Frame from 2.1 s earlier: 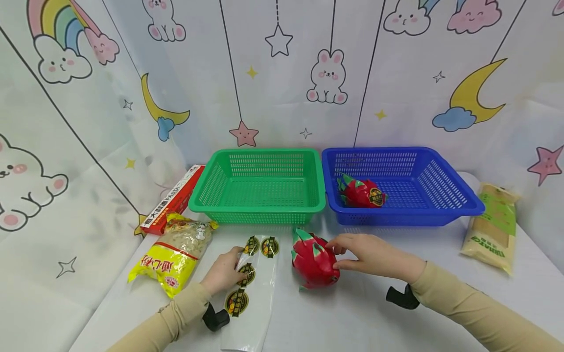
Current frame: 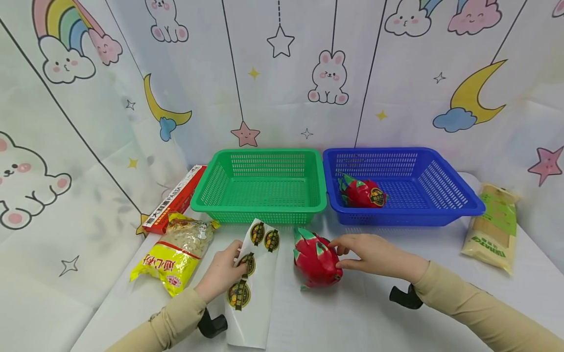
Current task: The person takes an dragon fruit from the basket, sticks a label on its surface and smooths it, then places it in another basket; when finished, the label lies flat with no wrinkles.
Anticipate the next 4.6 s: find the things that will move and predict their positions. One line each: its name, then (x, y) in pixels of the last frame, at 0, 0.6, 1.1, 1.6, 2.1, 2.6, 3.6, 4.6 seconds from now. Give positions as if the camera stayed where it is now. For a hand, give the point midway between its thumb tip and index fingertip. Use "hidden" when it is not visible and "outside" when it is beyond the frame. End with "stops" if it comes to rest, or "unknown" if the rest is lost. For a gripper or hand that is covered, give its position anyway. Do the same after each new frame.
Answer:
white sticker backing sheet: (253, 284) (256, 277) (258, 276) (260, 275) (265, 274) (270, 273) (280, 279) (292, 284)
round black and gold label: (247, 265) (249, 260) (251, 257) (254, 255) (259, 254) (265, 255) (276, 260) (286, 260)
left hand: (249, 259) (251, 254) (252, 252) (254, 250) (260, 249) (266, 249) (277, 254) (287, 255)
right hand: (335, 260) (336, 260) (334, 258) (327, 253) (317, 254) (303, 257) (289, 255) (290, 255)

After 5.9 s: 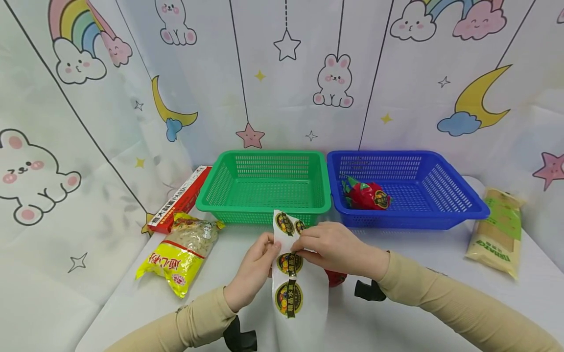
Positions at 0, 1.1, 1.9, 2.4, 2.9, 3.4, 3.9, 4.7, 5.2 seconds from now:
white sticker backing sheet: (300, 283) (282, 277) (266, 281) (258, 279) (246, 275) stops
round black and gold label: (290, 262) (306, 252) (314, 251) (317, 249) (318, 248) (318, 248) (319, 249) (324, 250) (327, 252)
left hand: (283, 245) (264, 246) (247, 251) (238, 251) (229, 247) (230, 248) (233, 251) (306, 258) (323, 261)
right hand: (299, 254) (319, 249) (325, 249) (328, 248) (329, 246) (329, 246) (331, 247) (336, 249) (337, 249)

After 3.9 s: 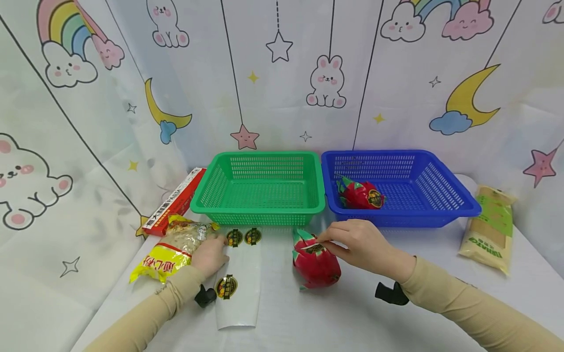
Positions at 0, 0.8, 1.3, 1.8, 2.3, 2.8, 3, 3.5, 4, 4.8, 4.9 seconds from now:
large red dragon fruit: (316, 262) (316, 262) (319, 265) (308, 264) (297, 264) (300, 266) (300, 267) (302, 265) stops
round black and gold label: (313, 248) (318, 250) (320, 251) (315, 253) (307, 257) (307, 262) (310, 260) (312, 263) (311, 263) (309, 269) (309, 270)
left hand: (228, 253) (300, 258) (317, 261) (300, 268) (291, 280) (293, 290) (293, 290) (296, 284) (301, 271) stops
right hand: (324, 246) (329, 248) (330, 248) (325, 251) (317, 252) (316, 256) (318, 253) (320, 258) (321, 253) (313, 259) (314, 258)

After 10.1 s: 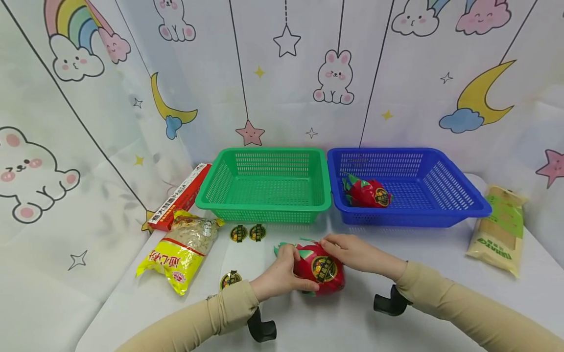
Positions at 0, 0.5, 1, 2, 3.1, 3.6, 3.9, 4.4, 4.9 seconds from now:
large red dragon fruit: (318, 269) (324, 271) (327, 273) (335, 273) (379, 242) (392, 222) (399, 216) (403, 211) (407, 203)
round black and gold label: (324, 269) (334, 276) (332, 269) hidden hidden hidden hidden hidden hidden
left hand: (310, 274) (316, 280) (317, 283) (305, 257) (321, 234) (342, 225) (351, 223) (357, 218) (358, 213)
right hand: (321, 247) (316, 255) (315, 269) (328, 272) (371, 239) (386, 219) (396, 212) (402, 208) (404, 198)

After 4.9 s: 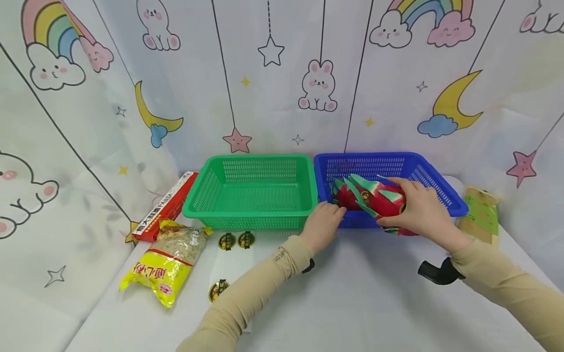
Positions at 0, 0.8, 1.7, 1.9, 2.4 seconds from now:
large red dragon fruit: (390, 204) (396, 177) (396, 178) (394, 180) (392, 183)
right hand: (388, 200) (392, 173) (391, 170) (390, 172) (388, 176)

